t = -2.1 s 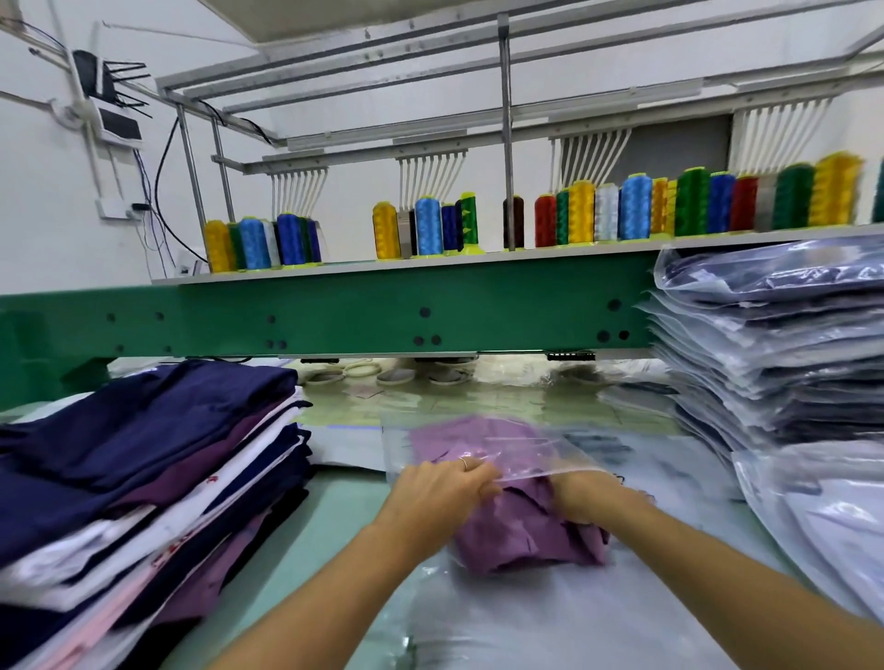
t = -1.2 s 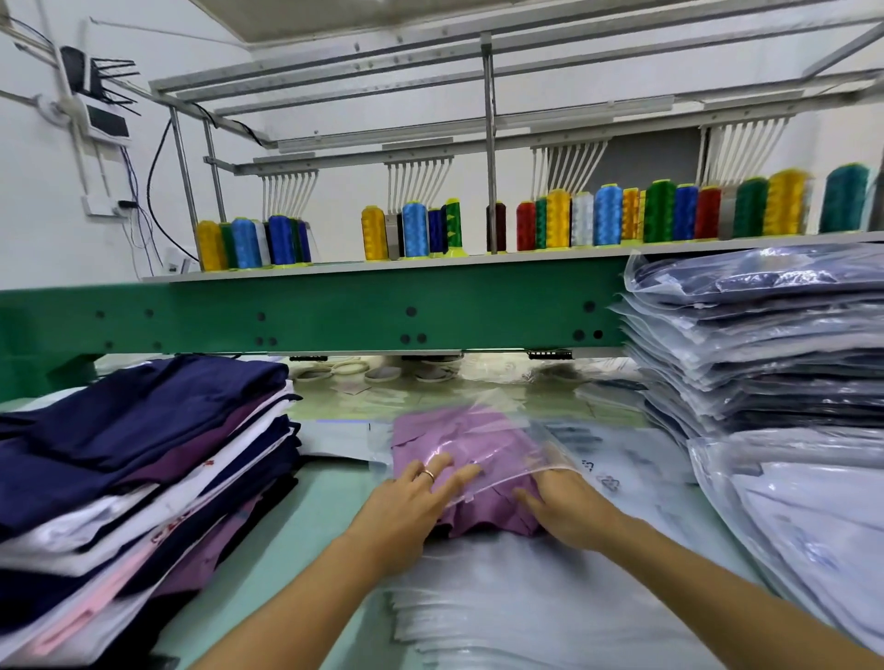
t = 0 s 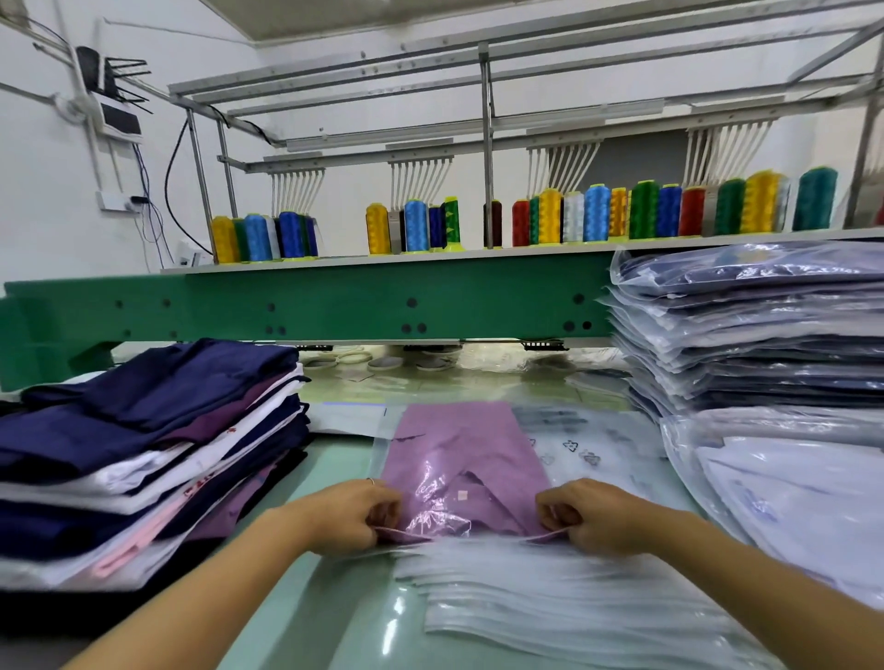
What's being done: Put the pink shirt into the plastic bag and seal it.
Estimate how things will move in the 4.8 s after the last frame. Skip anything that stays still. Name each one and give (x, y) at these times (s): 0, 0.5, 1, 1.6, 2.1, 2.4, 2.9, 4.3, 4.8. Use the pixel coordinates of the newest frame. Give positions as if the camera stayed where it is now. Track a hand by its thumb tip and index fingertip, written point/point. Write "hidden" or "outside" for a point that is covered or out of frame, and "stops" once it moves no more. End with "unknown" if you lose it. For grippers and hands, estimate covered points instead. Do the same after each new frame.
left hand: (381, 535)/(386, 527) (370, 493)/(376, 501) (433, 411)/(432, 384) (435, 418)/(409, 409) (440, 445)/(427, 421) (435, 494)/(419, 465) (386, 502)/(361, 493) (402, 479)/(392, 466) (351, 467)/(336, 471)
right hand: (588, 528)/(563, 531) (569, 478)/(568, 499) (474, 406)/(472, 385) (482, 420)/(498, 403) (462, 445)/(463, 422) (447, 512)/(452, 476) (527, 500)/(548, 482) (451, 505)/(456, 509) (519, 492)/(525, 496)

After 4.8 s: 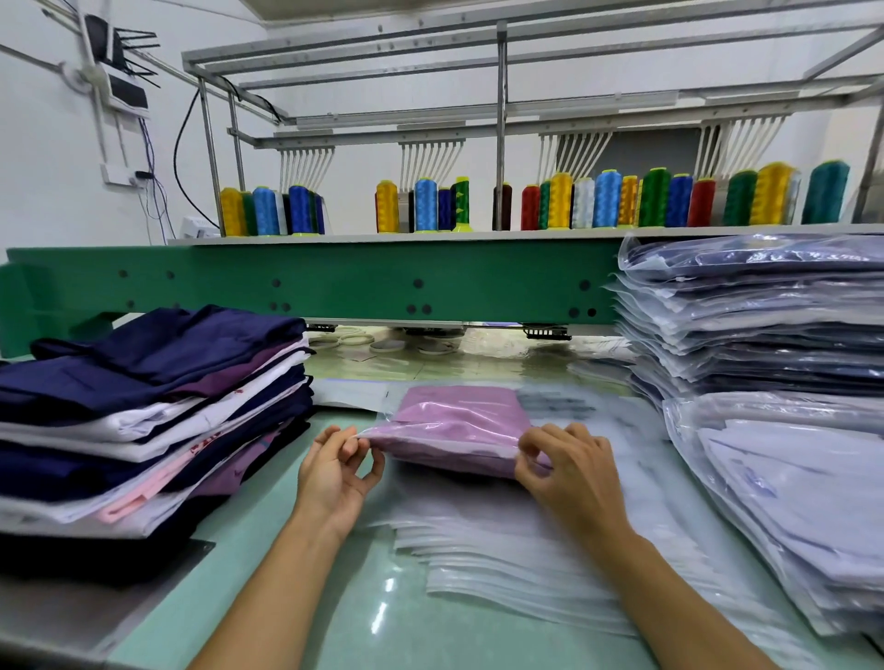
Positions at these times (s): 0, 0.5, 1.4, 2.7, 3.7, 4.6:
pink shirt: (456, 428) (456, 426) (495, 417) (581, 350) (869, 505) (879, 524)
clear plastic zip bag: (453, 431) (453, 428) (490, 418) (583, 352) (874, 504) outside
left hand: (357, 431)/(343, 433) (341, 441)/(330, 440) (456, 440)/(452, 431) (524, 329)/(536, 295) (788, 453)/(763, 395) (808, 476)/(772, 446)
right hand: (523, 461)/(530, 464) (554, 448)/(564, 450) (502, 475)/(517, 480) (669, 376)/(661, 381) outside outside

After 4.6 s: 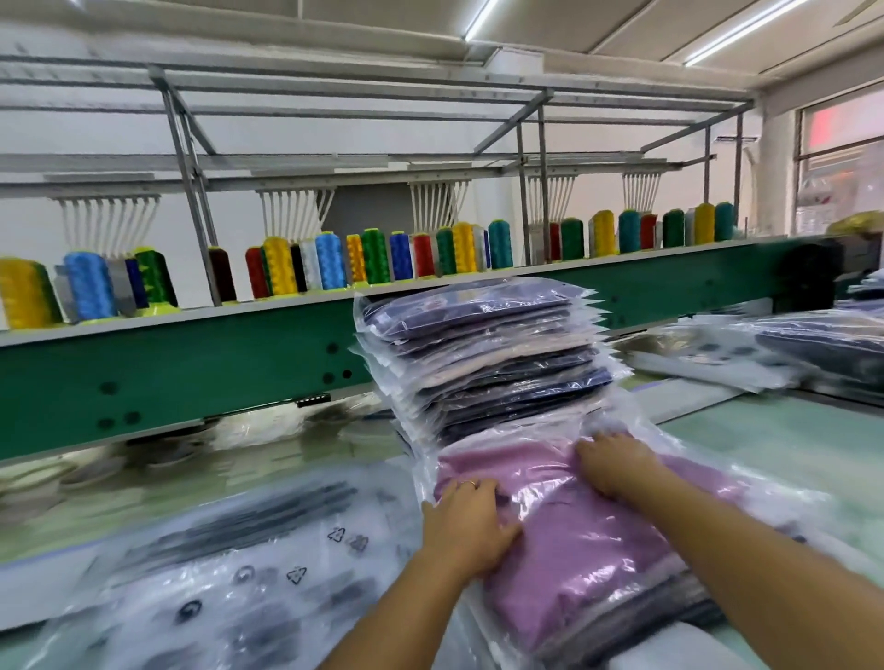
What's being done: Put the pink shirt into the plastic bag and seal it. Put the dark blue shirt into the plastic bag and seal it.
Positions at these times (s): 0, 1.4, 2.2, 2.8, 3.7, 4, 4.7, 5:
pink shirt: (573, 532) (465, 538) stops
clear plastic zip bag: (577, 528) (461, 542) stops
clear plastic zip bag: (242, 580) (144, 656) (87, 669) (72, 668) (157, 630) (166, 625) outside outside
left hand: (520, 514)/(495, 488) (127, 639)/outside (242, 655)/(234, 609) (212, 631)/(225, 612) outside (109, 662)/(105, 634) (106, 641)/outside outside/(88, 649)
right hand: (582, 463)/(579, 446) (245, 611)/(261, 584) (247, 595)/(260, 563) (236, 597)/(235, 589) (335, 543)/(336, 542) (319, 547)/(314, 549) (220, 619)/(207, 613) (272, 604)/(201, 600)

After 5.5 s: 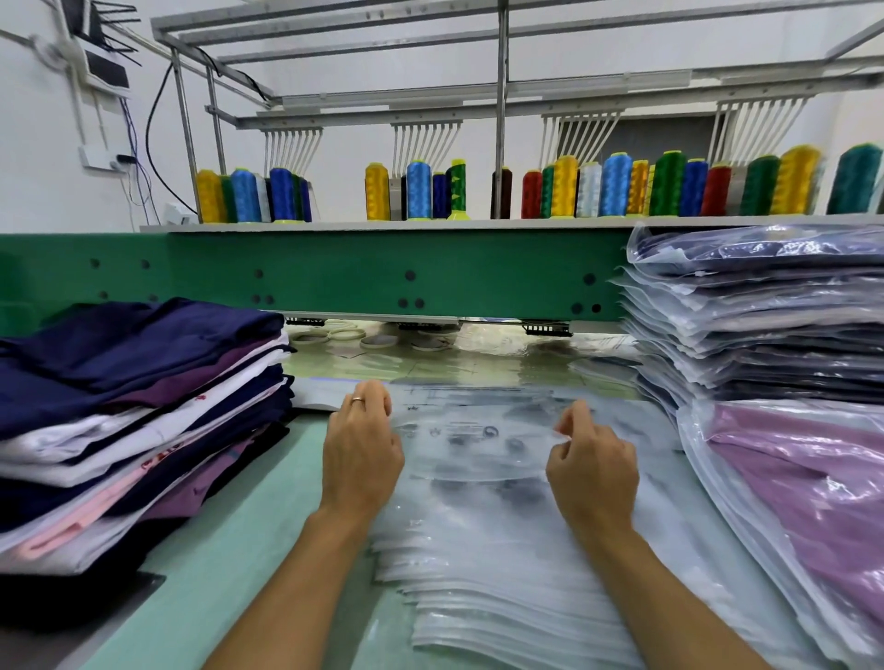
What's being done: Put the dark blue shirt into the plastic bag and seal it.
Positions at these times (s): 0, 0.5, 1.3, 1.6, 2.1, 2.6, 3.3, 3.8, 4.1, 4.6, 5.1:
clear plastic zip bag: (477, 449) (469, 457) (424, 410) (424, 410) (424, 410) (424, 410) (424, 410) (424, 410) (424, 410) (474, 449) (468, 449)
dark blue shirt: (124, 354) (124, 354) (119, 337) (101, 333) (58, 314) (133, 408) (148, 395) (349, 367) (481, 356) (581, 397) (573, 416)
left hand: (377, 444)/(391, 422) (469, 486)/(425, 499) (147, 375)/(131, 355) (147, 376)/(106, 359) (128, 269)/(101, 267) (102, 348)/(49, 357) (199, 349)/(204, 319) (334, 390)/(367, 362) (407, 467)/(411, 434) (439, 497)/(401, 482) (423, 496)/(418, 478)
right hand: (571, 456)/(561, 440) (505, 476)/(528, 496) (266, 373)/(259, 376) (197, 358)/(202, 356) (173, 282)/(157, 310) (215, 362)/(226, 356) (208, 308)/(184, 322) (368, 334)/(378, 328) (487, 321)/(490, 309) (557, 364)/(552, 360) (544, 393)/(509, 374)

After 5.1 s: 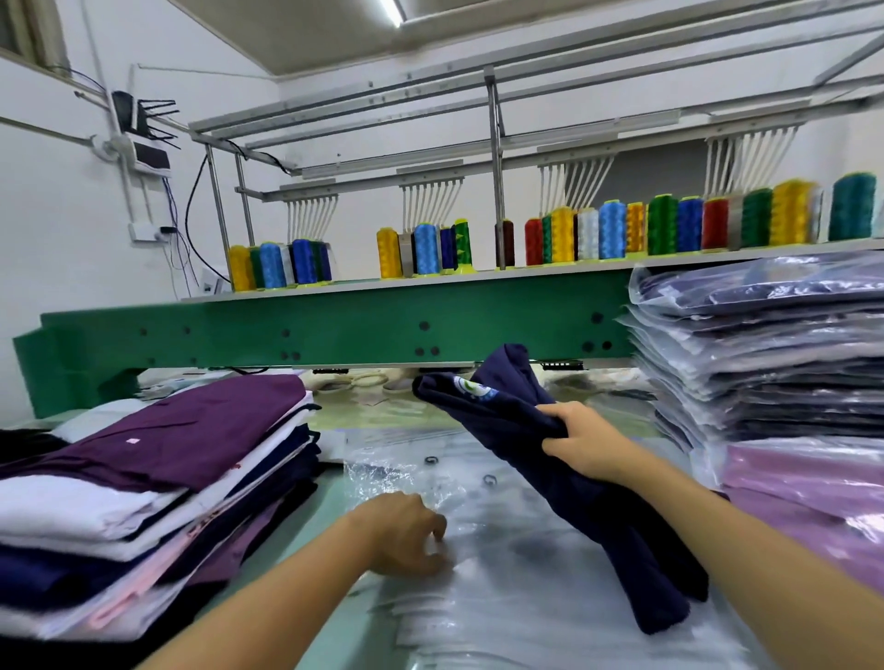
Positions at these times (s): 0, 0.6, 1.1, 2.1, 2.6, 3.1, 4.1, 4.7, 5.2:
clear plastic zip bag: (477, 511) (468, 498) (468, 514) (457, 490) (427, 484) (438, 466) (446, 490) (442, 511) (444, 530)
dark blue shirt: (573, 477) (561, 469) (544, 483) (545, 517) (500, 502) (464, 489) (452, 496) (448, 511) (447, 526)
left hand: (442, 553)/(437, 533) (439, 485)/(419, 516) (439, 395)/(431, 422) (526, 408)/(527, 418) (492, 428)/(505, 430) (453, 528)/(464, 501) (419, 561)/(395, 553) (353, 589)/(347, 581) (330, 605)/(328, 625)
right hand: (550, 447)/(516, 430) (553, 453)/(513, 436) (558, 484)/(518, 476) (497, 442)/(497, 438) unknown

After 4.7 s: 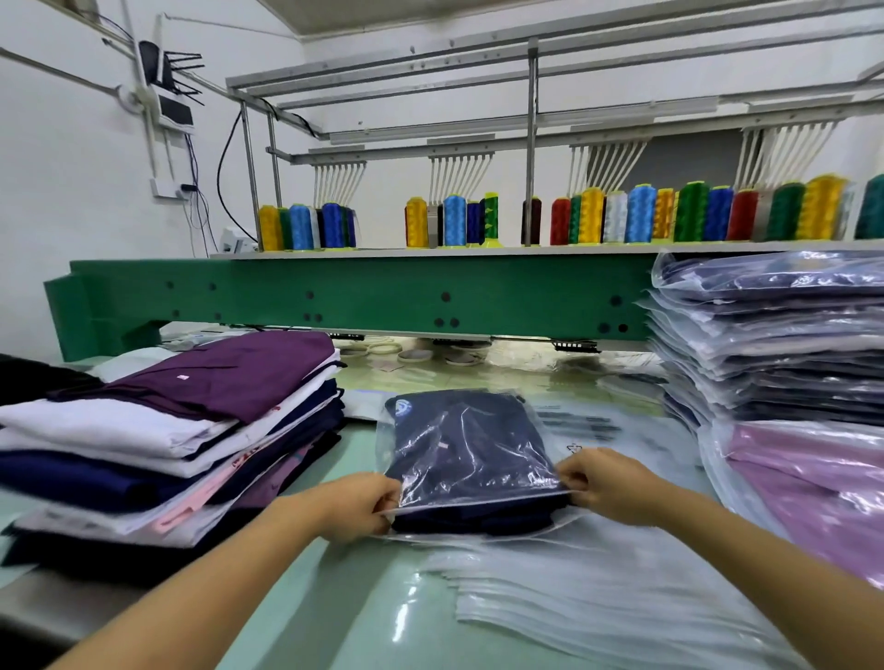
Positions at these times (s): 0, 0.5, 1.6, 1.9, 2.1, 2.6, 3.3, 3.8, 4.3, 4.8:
dark blue shirt: (470, 463) (469, 475) (468, 457) (468, 457) (468, 457) (468, 457) (468, 457) (468, 457) (468, 458) (488, 459)
left hand: (380, 522)/(377, 514) (361, 533)/(360, 549) (457, 403)/(443, 395) (443, 406)/(410, 398) (439, 414)/(408, 392) (485, 502)/(473, 469) (486, 528)/(478, 522) (419, 533)/(428, 508) (397, 471)/(395, 466) (376, 462)/(383, 459)
right hand: (584, 496)/(593, 489) (592, 539)/(597, 553) (466, 405)/(476, 394) (497, 408)/(516, 398) (511, 413)/(520, 394) (485, 492)/(476, 468) (507, 536)/(521, 519) (535, 511)/(545, 502) (538, 532)/(519, 514) (381, 466)/(390, 458)

